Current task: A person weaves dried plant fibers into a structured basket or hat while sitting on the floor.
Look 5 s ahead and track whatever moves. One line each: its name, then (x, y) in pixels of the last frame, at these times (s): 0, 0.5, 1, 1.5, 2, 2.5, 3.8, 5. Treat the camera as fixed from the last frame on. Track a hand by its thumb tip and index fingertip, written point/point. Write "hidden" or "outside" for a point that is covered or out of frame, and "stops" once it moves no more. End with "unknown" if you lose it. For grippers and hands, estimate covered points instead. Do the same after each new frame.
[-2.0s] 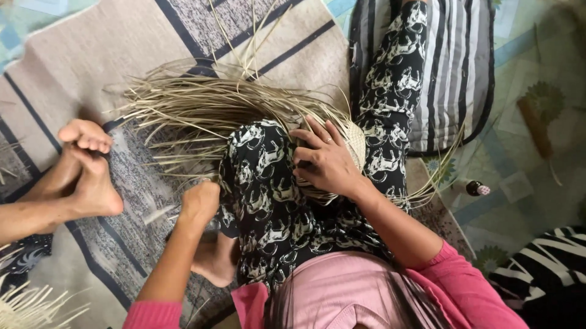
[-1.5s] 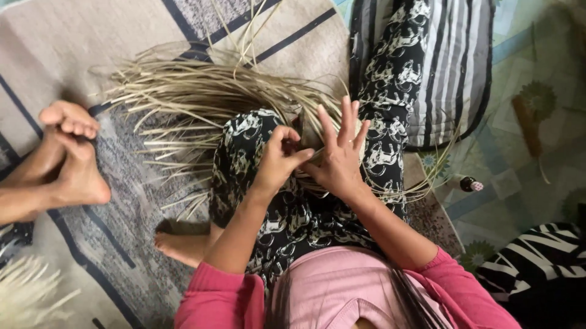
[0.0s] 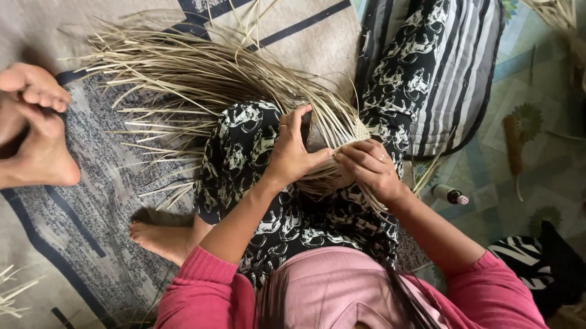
partly woven straw hat with long loose fibers: (335, 148) (335, 145) (333, 152) (321, 162) (323, 169) (330, 160) (329, 159) (332, 155)
left hand: (334, 154)/(312, 105) (329, 154)/(312, 102) (348, 161)/(308, 109) (341, 153)/(303, 107) (340, 152)/(326, 131) (330, 154)/(328, 113) (333, 149)/(325, 94) (334, 143)/(322, 95)
right hand: (345, 171)/(333, 158) (316, 93)/(314, 92) outside (339, 154)/(355, 114) (350, 145)/(367, 132) (326, 166)/(330, 144) (329, 145)/(333, 136) (343, 149)/(343, 143)

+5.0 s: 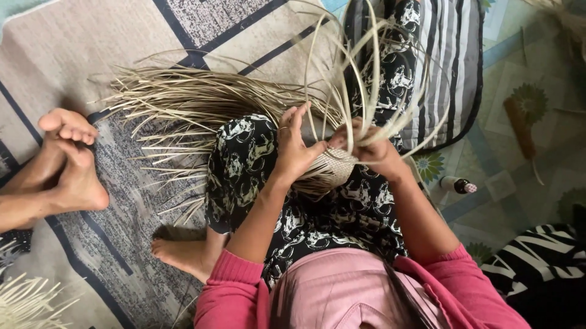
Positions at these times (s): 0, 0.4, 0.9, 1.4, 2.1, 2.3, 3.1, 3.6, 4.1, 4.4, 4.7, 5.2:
left hand: (328, 146)/(310, 105) (328, 144)/(313, 103) (334, 144)/(317, 103) (338, 143)/(322, 110) (341, 141)/(326, 132) (336, 136)/(321, 133) (331, 131)/(308, 117) (330, 131)/(316, 137) (334, 132)/(320, 136) (325, 130)/(317, 128) (330, 107)/(318, 113) (222, 41)/(226, 53)
right hand: (337, 150)/(336, 144) (333, 150)/(333, 143) (330, 139)/(336, 135) (344, 139)/(343, 135) (345, 141)/(349, 139) (350, 145)/(349, 145) (344, 126)/(341, 120) (347, 126)/(347, 122) (344, 133)/(344, 128) (332, 150)/(340, 125) (357, 129)/(358, 133) (391, 190)/(408, 179)

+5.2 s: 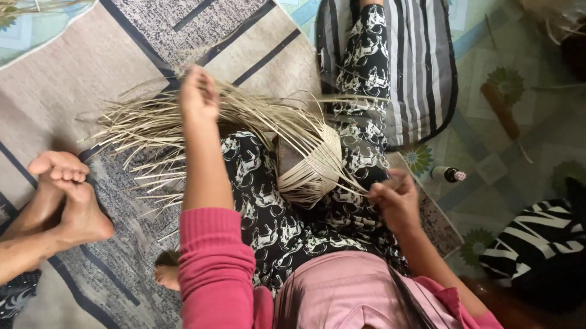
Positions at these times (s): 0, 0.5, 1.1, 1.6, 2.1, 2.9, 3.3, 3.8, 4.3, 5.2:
partly woven straw hat with long loose fibers: (310, 163) (305, 164) (306, 160) (307, 164) (301, 172) (311, 160) (315, 156) (317, 148) (328, 151) (310, 156)
left hand: (195, 69)/(199, 79) (307, 128)/(315, 126) (333, 166)/(335, 152) (312, 140)/(317, 134) (313, 138)/(316, 141) (221, 79)/(222, 82) (229, 50)/(220, 49) (236, 62)/(232, 48) (316, 146)/(319, 149) (274, 183)/(280, 179)
right hand: (377, 185)/(392, 172) (370, 143)/(373, 134) (316, 135)/(320, 133) (321, 134)/(319, 134) (327, 131)/(323, 133) (336, 118)/(331, 117) (370, 112)/(369, 114) (296, 191)/(288, 190) (246, 259)/(240, 253) (323, 150)/(323, 135)

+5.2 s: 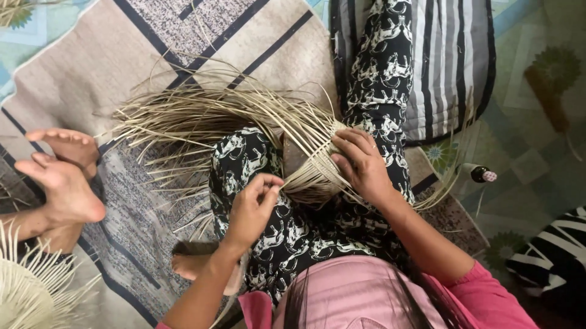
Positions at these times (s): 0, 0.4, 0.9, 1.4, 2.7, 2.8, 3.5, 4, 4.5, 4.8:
partly woven straw hat with long loose fibers: (316, 161) (316, 166) (308, 166) (305, 162) (300, 171) (300, 170) (295, 167) (297, 165) (289, 166) (294, 162)
left hand: (277, 189)/(284, 184) (326, 137)/(320, 148) (320, 145)/(314, 156) (306, 160)/(294, 138) (319, 145)/(309, 146) (313, 145)/(309, 154) (289, 153)/(285, 150) (200, 241)/(202, 246) (248, 172)/(239, 163) (281, 160)/(271, 160)
right hand: (330, 155)/(331, 138) (343, 151)/(337, 138) (321, 152)/(326, 142) (325, 137)/(331, 132) (315, 172)/(302, 168) (329, 142)/(325, 135) (308, 142)/(300, 125) (307, 142)/(300, 121) (305, 156)/(291, 150) (305, 154)/(292, 146)

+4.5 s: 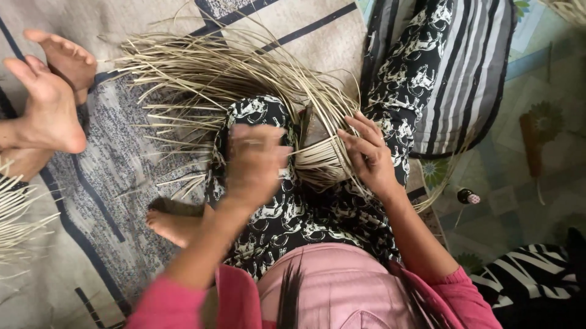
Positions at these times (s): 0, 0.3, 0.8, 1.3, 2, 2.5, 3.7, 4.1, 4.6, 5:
partly woven straw hat with long loose fibers: (328, 148) (334, 145) (333, 145) (329, 144) (332, 145) (334, 146) (338, 146) (335, 140) (331, 132) (332, 138)
left hand: (280, 144)/(273, 132) (320, 140)/(309, 138) (317, 147)/(308, 138) (302, 153)/(301, 141) (206, 87)/(217, 94) (207, 154)/(212, 150) (340, 139)/(304, 80) (334, 140)/(298, 81) (328, 134)/(310, 86) (330, 144)/(309, 99)
right hand: (347, 142)/(337, 132) (348, 140)/(338, 129) (340, 142)/(339, 132) (299, 151)/(296, 132) (296, 155)/(305, 140) (293, 156)/(303, 136) (307, 149)/(338, 130) (369, 156)/(371, 157) (325, 45)/(316, 57) unknown

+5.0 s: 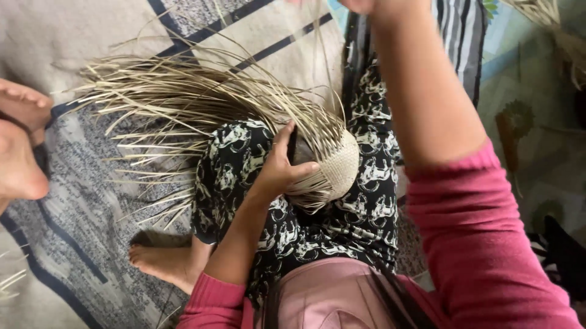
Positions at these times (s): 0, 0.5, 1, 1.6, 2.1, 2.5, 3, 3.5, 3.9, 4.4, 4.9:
partly woven straw hat with long loose fibers: (324, 164) (327, 177) (330, 175) (333, 179) (332, 178) (331, 177) stops
left hand: (324, 172)/(297, 122) (321, 180)/(306, 124) (323, 188)/(312, 144) (322, 181)/(331, 144) (326, 182)/(322, 136) (324, 173)/(326, 137) (335, 176)/(316, 134) (330, 175)/(319, 129) (329, 166)/(320, 129) (331, 168)/(323, 124) (337, 167)/(330, 155)

